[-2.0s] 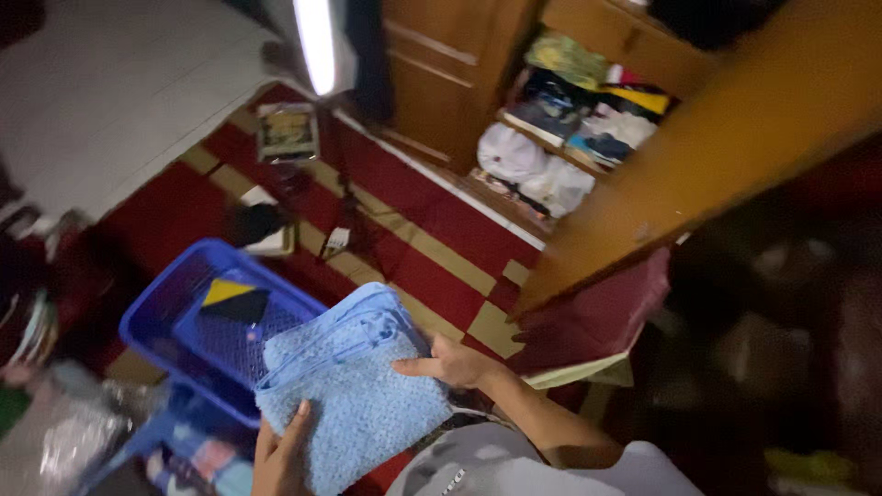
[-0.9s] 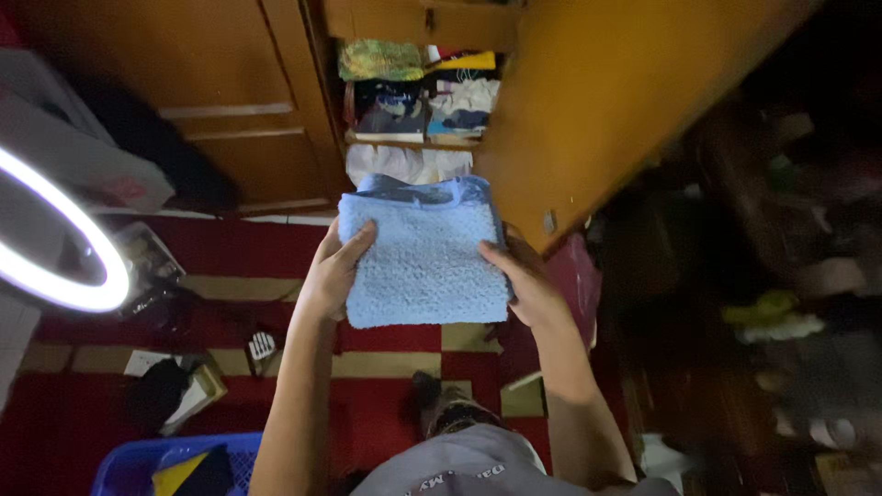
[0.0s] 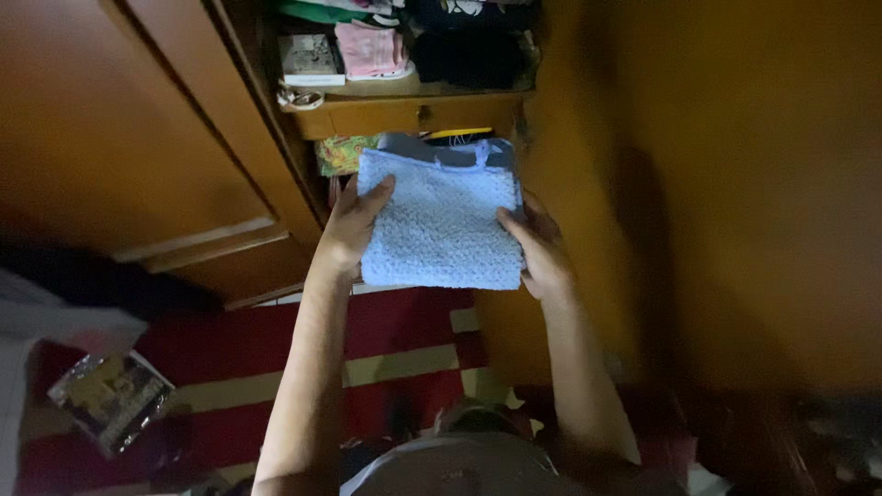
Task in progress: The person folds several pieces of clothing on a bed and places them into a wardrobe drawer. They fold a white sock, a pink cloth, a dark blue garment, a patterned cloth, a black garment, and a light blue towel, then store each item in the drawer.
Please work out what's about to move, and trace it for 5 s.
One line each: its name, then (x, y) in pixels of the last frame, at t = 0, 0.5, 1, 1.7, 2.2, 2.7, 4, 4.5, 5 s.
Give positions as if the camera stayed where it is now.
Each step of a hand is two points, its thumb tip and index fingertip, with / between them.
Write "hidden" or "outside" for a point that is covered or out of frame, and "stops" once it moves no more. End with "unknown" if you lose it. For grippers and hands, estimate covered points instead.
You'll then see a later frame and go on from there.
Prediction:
folded light blue towel: (441, 218) (456, 113) (458, 53) (456, 48) (449, 42) (452, 53) stops
left hand: (389, 180)/(399, 165) (417, 80)/(403, 60) (415, 48)/(396, 5) (423, 52)/(419, 32) (423, 58)/(414, 28) (422, 47)/(402, 1) (414, 181)/(390, 140) (448, 250)/(419, 208) (526, 360)/(500, 320)
right hand: (503, 213)/(502, 189) (511, 111)/(504, 100) (511, 45)/(516, 37) (490, 24)/(493, 19) (466, 37)/(470, 29) (489, 57)/(510, 30) (522, 178)/(536, 153) (563, 279)/(584, 244) (790, 454)/(796, 395)

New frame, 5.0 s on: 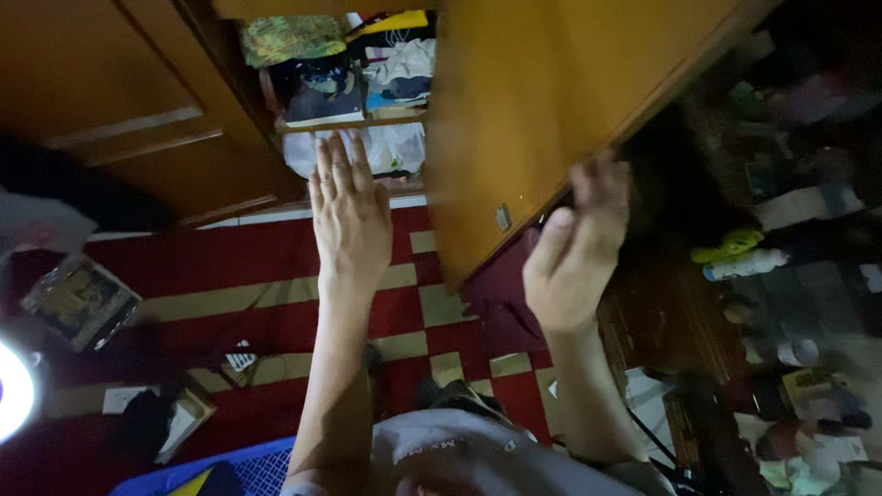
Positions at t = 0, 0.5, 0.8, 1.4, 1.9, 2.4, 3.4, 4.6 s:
wooden wardrobe door: (558, 96) (544, 92) (523, 82) (438, 9) outside outside outside (327, 12)
left hand: (378, 179)/(345, 133) (386, 198)/(350, 158) (383, 203)/(345, 162) (364, 194)/(326, 144) (297, 163)/(256, 119) (233, 123)/(172, 76) (170, 2)/outside (251, 32)/outside
right hand: (560, 207)/(583, 166) (572, 179)/(602, 146) (525, 194)/(556, 162) (391, 201)/(412, 172) (326, 182)/(337, 151) (267, 136)/(279, 125) (197, 31)/(202, 23) (356, 2)/outside

